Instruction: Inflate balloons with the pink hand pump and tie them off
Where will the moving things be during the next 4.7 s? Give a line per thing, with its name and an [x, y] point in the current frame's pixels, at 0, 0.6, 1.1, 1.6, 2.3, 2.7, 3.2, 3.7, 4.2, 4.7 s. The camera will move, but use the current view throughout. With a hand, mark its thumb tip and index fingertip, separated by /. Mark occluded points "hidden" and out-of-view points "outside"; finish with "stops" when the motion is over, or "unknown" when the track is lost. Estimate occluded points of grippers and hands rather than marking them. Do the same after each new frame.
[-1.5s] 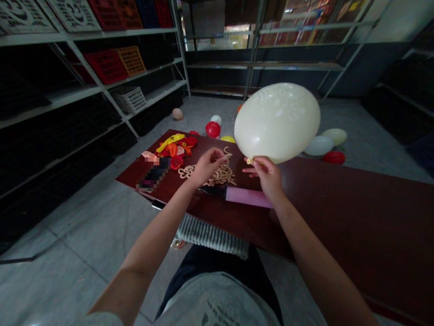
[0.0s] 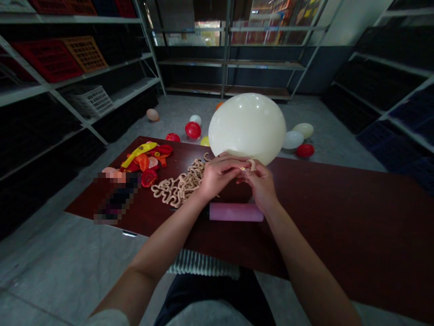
cream white inflated balloon: [248, 128] [236, 132] [231, 105] [249, 79] [233, 117] [239, 98] [233, 131] [243, 128] [236, 96] [248, 103]
short beige string: [251, 165] [252, 164] [249, 142] [232, 138] [214, 144] [223, 130] [243, 122] [262, 130] [276, 133] [262, 142]
left hand: [245, 169]/[251, 165] [243, 179]/[256, 174] [246, 144]/[253, 142] [250, 121]/[246, 126] [229, 107]/[227, 109] [233, 107]/[231, 109] [238, 113]/[238, 113] [252, 124]/[252, 124] [260, 151]/[269, 155] [252, 138]/[256, 129]
right hand: [242, 168]/[241, 165] [249, 170]/[239, 153] [260, 134]/[247, 137] [252, 121]/[244, 121] [215, 161]/[215, 158] [224, 138]/[228, 138] [239, 125]/[249, 123] [277, 109]/[271, 124] [284, 108]/[282, 123] [268, 114]/[268, 129]

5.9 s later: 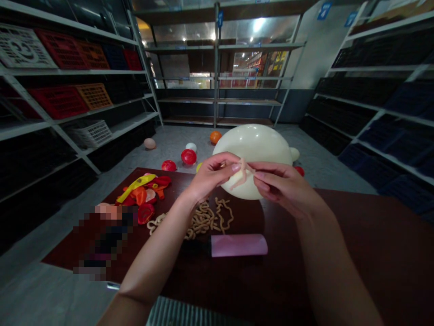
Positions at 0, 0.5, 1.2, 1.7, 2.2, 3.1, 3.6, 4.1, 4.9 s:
cream white inflated balloon: [254, 156] [249, 152] [255, 146] [257, 138] [246, 145] [247, 132] [249, 114] [236, 130] [203, 192]
short beige string: [242, 174] [245, 175] [244, 163] [245, 165] [239, 165] [241, 164] [232, 168] [210, 182] [193, 211]
left hand: [243, 165]/[242, 167] [250, 167]/[247, 166] [241, 158]/[248, 166] [250, 169]/[255, 158] [247, 164]/[247, 164] [242, 155]/[233, 159] [249, 166]/[253, 164] [228, 176]/[223, 177] [212, 224]/[208, 220]
right hand: [253, 174]/[244, 169] [241, 181]/[237, 177] [249, 165]/[247, 167] [254, 164]/[253, 165] [254, 166]/[248, 166] [247, 167]/[247, 165] [250, 164]/[250, 164] [236, 181]/[232, 183] [217, 204]/[218, 204]

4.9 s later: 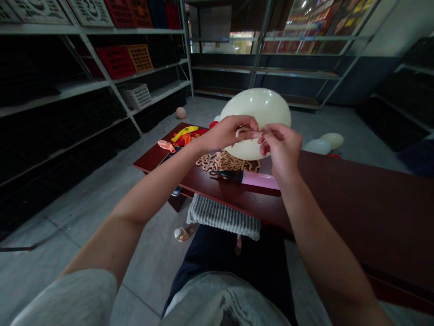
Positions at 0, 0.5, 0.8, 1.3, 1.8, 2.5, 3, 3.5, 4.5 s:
cream white inflated balloon: [256, 116] [278, 120] [283, 110] [285, 111] [320, 87] [272, 94] [290, 88] [308, 73] [284, 45]
short beige string: [244, 131] [267, 136] [286, 148] [298, 145] [294, 139] [301, 147] [292, 135] [290, 113] hidden
left hand: [260, 136]/[255, 138] [278, 148]/[272, 147] [289, 163]/[284, 160] [299, 180]/[295, 175] [298, 162]/[288, 160] [299, 182]/[295, 176] [293, 159]/[290, 156] [296, 125]/[296, 122] [233, 128]/[231, 122]
right hand: [262, 129]/[263, 130] [284, 131]/[283, 133] [296, 133]/[291, 137] [306, 134]/[301, 136] [306, 135]/[303, 138] [301, 134]/[297, 138] [306, 132]/[301, 132] unknown

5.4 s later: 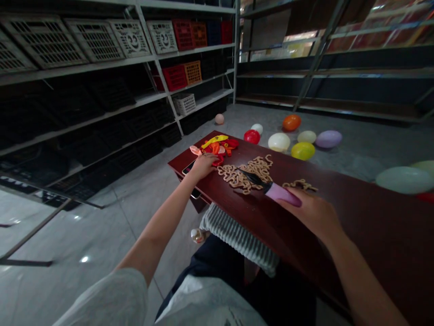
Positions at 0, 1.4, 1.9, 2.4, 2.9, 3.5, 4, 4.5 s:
pink hand pump: [277, 191] [321, 169] [312, 169] [301, 184] [299, 185] [304, 182] stops
red Hello Kitty balloon: [218, 161] [308, 177] [297, 163] [250, 138] [257, 142] [268, 143] [273, 146] [272, 146]
left hand: [216, 167]/[221, 160] [310, 164]/[303, 185] [302, 157]/[304, 163] [262, 140]/[261, 134] [266, 140]/[267, 133] [278, 141]/[279, 137] [283, 145]/[286, 143] [283, 144]/[296, 148]
right hand: [280, 199]/[285, 188] [334, 168]/[312, 175] [320, 171]/[306, 175] [301, 179]/[287, 192] [298, 181]/[285, 194] [301, 178]/[287, 190] stops

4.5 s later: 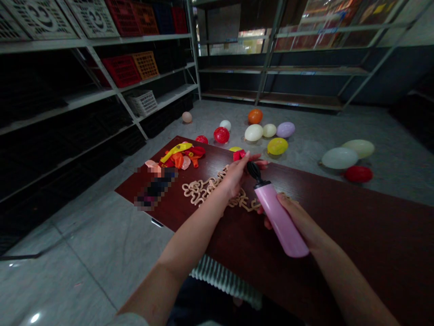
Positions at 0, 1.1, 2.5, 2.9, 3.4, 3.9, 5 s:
pink hand pump: [277, 213] [259, 199] [271, 196] [265, 197] [258, 192] [268, 190] [266, 193]
red Hello Kitty balloon: [239, 156] [226, 167] [196, 152] [214, 156] [205, 154] [183, 152] [212, 156]
left hand: [250, 153]/[263, 156] [238, 153]/[240, 171] [216, 149]/[218, 165] [235, 157]/[237, 174] [220, 151]/[230, 167] [197, 145]/[207, 158] [230, 152]/[241, 169]
right hand: [274, 193]/[263, 210] [257, 211]/[262, 195] [275, 206]/[285, 199] [266, 208]/[279, 201] [256, 203]/[269, 194] [270, 201]/[281, 190] [266, 206]/[280, 196]

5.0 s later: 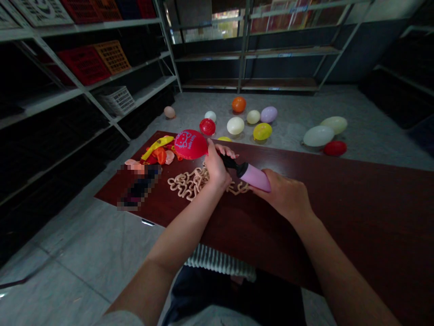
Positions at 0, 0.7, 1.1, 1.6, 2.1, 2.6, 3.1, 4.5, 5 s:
pink hand pump: [251, 175] [255, 170] [256, 175] [249, 176] [248, 172] [255, 174] [249, 179] [260, 174] [248, 177]
red Hello Kitty balloon: [191, 144] [158, 146] [159, 141] [192, 139] [162, 143] [149, 142] [178, 141] [151, 139] [184, 140]
left hand: [210, 137]/[222, 154] [179, 136]/[185, 147] [179, 132]/[189, 150] [214, 139]/[218, 157] [189, 135]/[193, 149] [174, 129]/[179, 150] [207, 137]/[213, 159] [168, 131]/[182, 148] [207, 137]/[216, 159]
right hand: [252, 187]/[263, 175] [256, 180]/[269, 166] [260, 184]/[268, 171] [251, 185]/[260, 177] [252, 181]/[261, 166] [258, 182]/[265, 169] [250, 187]/[258, 177] [262, 183]/[274, 172] [248, 188]/[262, 178]

